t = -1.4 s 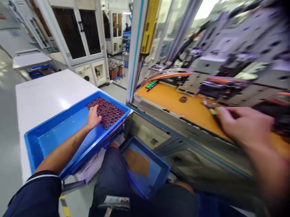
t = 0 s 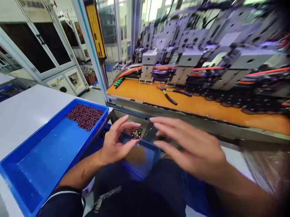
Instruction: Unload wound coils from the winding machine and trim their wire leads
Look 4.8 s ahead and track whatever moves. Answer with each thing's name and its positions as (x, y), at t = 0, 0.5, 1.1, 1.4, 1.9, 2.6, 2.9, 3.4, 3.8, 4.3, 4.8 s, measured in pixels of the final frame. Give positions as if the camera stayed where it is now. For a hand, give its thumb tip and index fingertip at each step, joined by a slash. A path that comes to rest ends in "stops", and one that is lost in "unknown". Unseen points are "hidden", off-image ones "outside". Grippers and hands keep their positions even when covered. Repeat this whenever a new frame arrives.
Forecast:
copper-wound stator coil: (135, 134) (141, 143) (145, 151) (148, 155) (148, 157) (151, 170) (151, 168) (150, 166) (150, 169) (151, 173) (152, 173)
left hand: (139, 141)/(128, 116) (141, 152)/(131, 126) (149, 161)/(138, 130) (148, 163)/(143, 136) (150, 170)/(152, 152) (151, 179)/(156, 163) (151, 179)/(154, 162) (150, 178)/(154, 158) (150, 182)/(152, 160) (151, 198)/(156, 163) (156, 200)/(160, 167)
right hand: (157, 135)/(154, 123) (157, 170)/(155, 163) (154, 156)/(155, 160) (158, 156)/(159, 164) (157, 158)/(164, 172) (158, 163)/(156, 154) (150, 151)/(158, 159) (154, 160)/(156, 169) (151, 163)/(158, 175) (155, 169)/(161, 183) (157, 172)/(161, 185)

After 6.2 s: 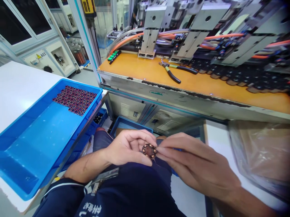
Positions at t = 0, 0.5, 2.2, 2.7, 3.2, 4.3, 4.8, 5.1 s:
copper-wound stator coil: (149, 151) (154, 148) (151, 156) (150, 143) (150, 148) (145, 142) (147, 148) (143, 140)
left hand: (154, 178)/(156, 147) (154, 162)/(157, 143) (142, 159)/(155, 157) (139, 165)/(131, 145) (138, 153)/(151, 144) (140, 159)/(131, 142) (139, 149)/(148, 154) (142, 153)/(142, 139)
right hand: (162, 153)/(159, 157) (165, 148)/(163, 152) unknown

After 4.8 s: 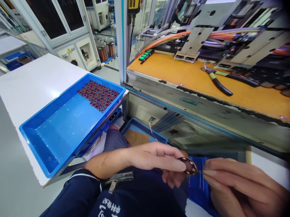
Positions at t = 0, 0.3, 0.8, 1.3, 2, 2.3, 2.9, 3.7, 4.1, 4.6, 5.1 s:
copper-wound stator coil: (187, 166) (182, 156) (182, 149) (184, 150) (186, 150) (188, 150) (180, 147) (180, 151) (173, 137) (165, 129) (171, 132)
cutting pliers with black and green handles: (219, 77) (219, 77) (219, 77) (219, 77) (219, 77) (219, 77) (219, 77) (219, 77) (218, 70) (218, 96) (182, 168)
left hand: (183, 167)/(185, 172) (184, 172)/(178, 152) (180, 163)/(181, 145) (183, 160)/(181, 147) (197, 164)/(198, 146) (190, 161)/(197, 149) (184, 155)/(197, 151) (174, 157)/(184, 153) (169, 146)/(180, 143) (164, 138)/(171, 133) (171, 139)/(178, 137)
right hand: (206, 171)/(203, 177) (199, 165)/(199, 170) (197, 150)/(195, 161) (185, 155)/(174, 148) (187, 156)/(192, 152) (198, 157)/(198, 159) (217, 159)/(210, 156) (187, 151)/(194, 168) (215, 77)/(226, 69) (209, 109)/(216, 97) (184, 188)/(184, 157)

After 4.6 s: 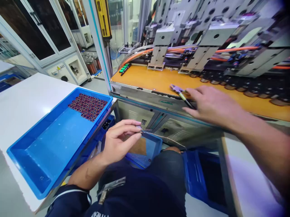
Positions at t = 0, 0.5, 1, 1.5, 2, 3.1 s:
copper-wound stator coil: (140, 129) (145, 131) (145, 134) (145, 134) (146, 135) (144, 139)
cutting pliers with black and green handles: (184, 96) (163, 160) (160, 159) (161, 159) (163, 158) (162, 160)
left hand: (140, 137)/(143, 132) (146, 138)/(149, 134) (146, 140)/(149, 137) (147, 141)/(150, 137) (148, 140)/(150, 138) (143, 148)/(138, 138)
right hand: (178, 108)/(181, 98) (166, 179)/(160, 151) (163, 174)/(160, 149) (164, 174)/(158, 149) (163, 171)/(155, 149) (170, 182)/(160, 150)

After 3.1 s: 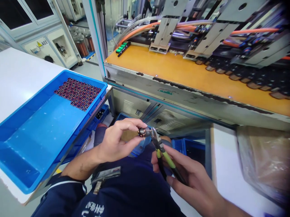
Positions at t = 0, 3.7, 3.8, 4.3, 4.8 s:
cutting pliers with black and green handles: (163, 156) (157, 44) stops
right hand: (167, 174)/(161, 145) outside outside unknown

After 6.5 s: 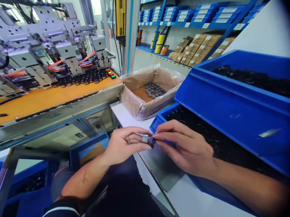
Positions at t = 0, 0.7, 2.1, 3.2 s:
left hand: (153, 151)/(149, 134) (153, 153)/(149, 134) (153, 156)/(148, 135) (156, 157)/(152, 137)
right hand: (158, 139)/(154, 139) (152, 144)/(147, 137) (153, 145)/(149, 140) (153, 147)/(146, 141)

